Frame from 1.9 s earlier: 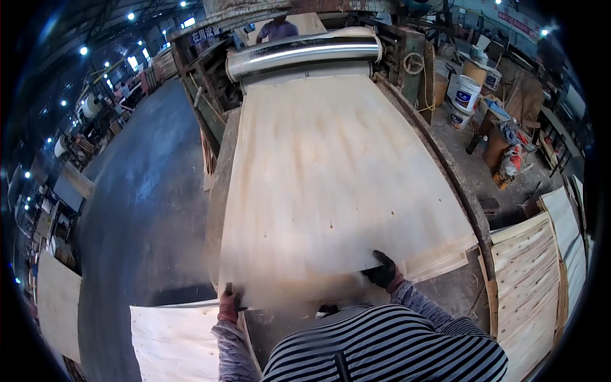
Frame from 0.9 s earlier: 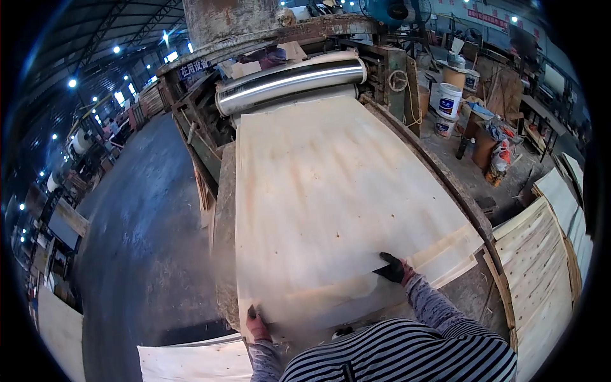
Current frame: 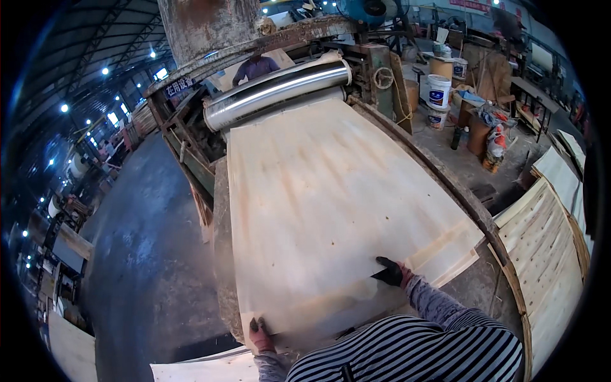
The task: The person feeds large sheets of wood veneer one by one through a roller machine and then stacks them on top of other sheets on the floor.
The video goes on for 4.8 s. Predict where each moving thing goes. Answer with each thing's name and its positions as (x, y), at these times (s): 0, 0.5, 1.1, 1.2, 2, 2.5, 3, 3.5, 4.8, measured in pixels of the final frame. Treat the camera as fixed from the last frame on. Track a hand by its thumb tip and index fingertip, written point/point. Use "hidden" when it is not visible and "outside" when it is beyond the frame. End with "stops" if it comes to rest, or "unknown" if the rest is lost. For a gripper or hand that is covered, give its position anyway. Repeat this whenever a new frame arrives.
pale veneer sheet with tan streaks: (320, 191) (326, 190) (317, 192) (316, 192) (315, 179) (304, 162) (304, 161) (298, 159) (284, 125)
pale veneer sheet with tiny specks: hidden hidden hidden hidden (329, 263) (329, 263) (329, 263) (329, 263) (309, 196)
left hand: (259, 319)/(258, 317) (260, 320)/(256, 317) (259, 322)/(255, 319) (259, 323)/(254, 320) (259, 321)/(254, 318) (258, 324)/(253, 320) (258, 323)/(255, 320) (255, 326)/(253, 322) (265, 302)/(266, 298)
right hand: (376, 276)/(375, 261) (378, 277)/(378, 262) (375, 276)/(375, 262) (373, 278)/(373, 263) (370, 247)/(364, 240) (364, 201)/(357, 196) (359, 203)/(352, 200) (354, 189)/(347, 186) (371, 251)/(362, 257)

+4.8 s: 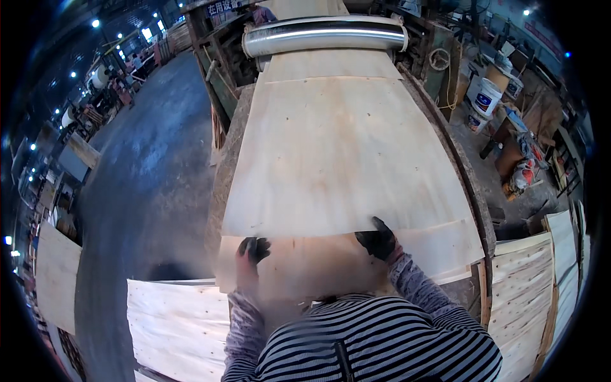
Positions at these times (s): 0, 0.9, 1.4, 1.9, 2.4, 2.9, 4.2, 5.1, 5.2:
pale veneer sheet with tiny specks: (336, 143) (335, 90) (309, 108) (309, 108) hidden hidden hidden hidden hidden
veneer sheet with scattered brown knots: (320, 263) (320, 263) (330, 189) (325, 166) (336, 116) (328, 102) hidden hidden hidden
speckled veneer sheet with a grey smudge: hidden hidden hidden (314, 277) (314, 277) (314, 277) (358, 147) (324, 109) (324, 109)
veneer sheet with dark round knots: hidden hidden hidden hidden hidden hidden (343, 265) (328, 208) (326, 197)
left hand: (254, 242)/(256, 237) (234, 288)/(234, 279) (239, 265)/(235, 255) (233, 265)/(229, 254) (242, 291)/(243, 282) (243, 298)/(240, 290) (227, 261)/(217, 251) (244, 288)/(237, 275) (246, 278)/(238, 266)
right hand: (377, 223)/(366, 226) (357, 135)/(348, 130) (365, 216)/(350, 220) (374, 245)/(364, 243) (375, 168)/(367, 163) (362, 131)/(355, 124) (381, 223)/(370, 227) (376, 177)/(363, 174) (375, 202)/(361, 200)

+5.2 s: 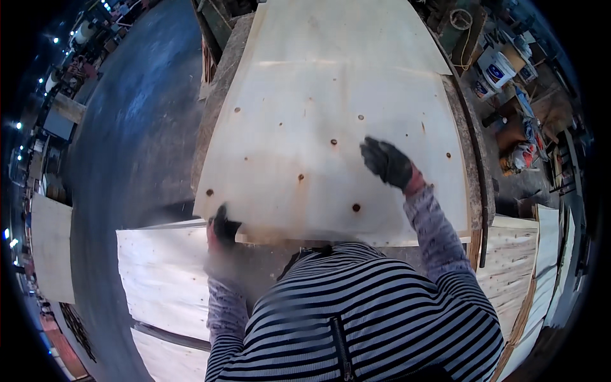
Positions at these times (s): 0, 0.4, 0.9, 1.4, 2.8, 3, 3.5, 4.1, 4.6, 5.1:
veneer sheet with dark round knots: (329, 132) (333, 102) (344, 65) (346, 41) hidden hidden hidden hidden hidden hidden
veneer sheet with long grain stripes: hidden (294, 223) (294, 223) (294, 223) (329, 103) (347, 87) (351, 42) (350, 9) (350, 9) hidden
knotty veneer sheet with long brown streaks: hidden hidden hidden hidden hidden (317, 221) (317, 221) (346, 121) (349, 73) (356, 36)
left hand: (236, 220)/(227, 207) (227, 198)/(224, 183) (219, 227)/(207, 215) (207, 237)/(209, 227) (180, 206)/(176, 189) (187, 210)/(185, 200) (202, 229)/(202, 219) (244, 186)/(245, 176) (235, 172)/(249, 168) (226, 231)/(208, 223)
right hand: (384, 144)/(368, 140) (366, 205)/(345, 217) (371, 156)/(357, 154) (383, 92)/(374, 84) (387, 226)/(370, 230) (389, 191)/(377, 189) (387, 97)/(375, 96) (363, 203)/(345, 211) (373, 175)/(372, 161) (386, 102)/(379, 100)

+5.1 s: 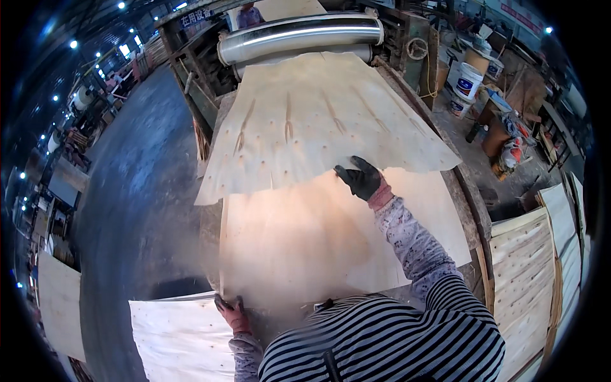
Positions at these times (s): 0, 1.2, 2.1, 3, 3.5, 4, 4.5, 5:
whitish veneer sheet with a row of small knots: (325, 229) (272, 222) (317, 118) (307, 66) (307, 66) hidden hidden hidden
veneer sheet with large oval knots: hidden (242, 297) (242, 297) (316, 184) (326, 157) (326, 113) (325, 98) (310, 75)
left hand: (237, 299)/(220, 294) (190, 271)/(187, 258) (227, 306)/(235, 295) (251, 288)/(245, 277) (255, 272)/(254, 263) (243, 199)/(247, 190) (266, 282)/(261, 269) (271, 292)/(271, 283)
right hand: (356, 161)/(349, 161) (379, 282)/(363, 298) (360, 156)/(351, 161) (372, 270)/(358, 285) (390, 253)/(388, 243) (381, 172)/(378, 170) (376, 148)/(372, 147) (364, 189)/(353, 189)

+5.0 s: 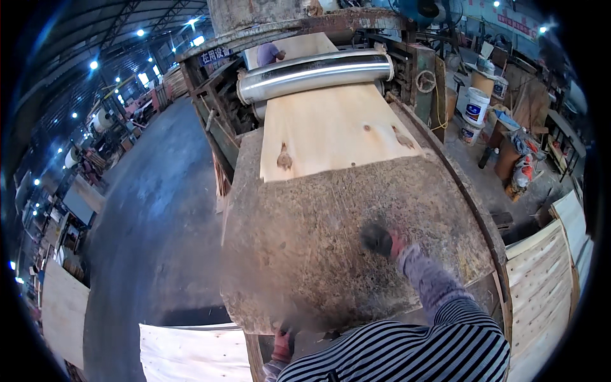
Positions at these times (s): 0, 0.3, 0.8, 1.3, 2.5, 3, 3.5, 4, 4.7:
left hand: (290, 326)/(290, 317) (323, 326)/(324, 316) (340, 329)/(345, 320) (343, 331)/(347, 324) (431, 250)/(426, 234) (438, 248)/(429, 229) (435, 250)/(434, 233) (496, 280)/(494, 268) (549, 270)/(549, 270)
right hand: (381, 226)/(370, 228) (386, 291)/(377, 292) (394, 304)/(385, 302) (466, 276)/(466, 268) (453, 254)/(451, 253) (459, 261)/(456, 261) (486, 270)/(482, 270) (507, 293)/(502, 289) (559, 296)/(555, 286)

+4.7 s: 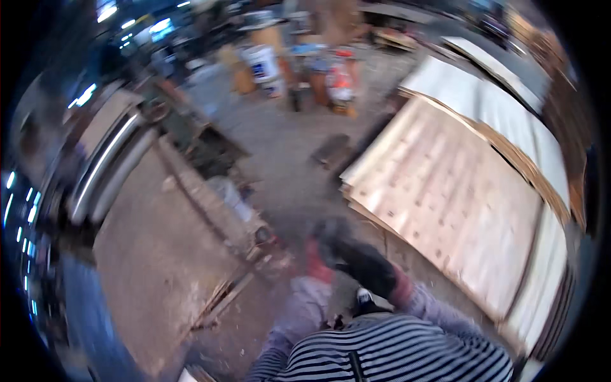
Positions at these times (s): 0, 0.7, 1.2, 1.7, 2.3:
left hand: (323, 227)/(333, 222) (294, 204)/(298, 201) (271, 219)/(270, 210) (251, 267)/(231, 257) outside
right hand: (372, 257)/(351, 244) (346, 246)/(336, 228) (326, 224)/(314, 210) (227, 239)/(223, 247) (165, 361)/(173, 372)

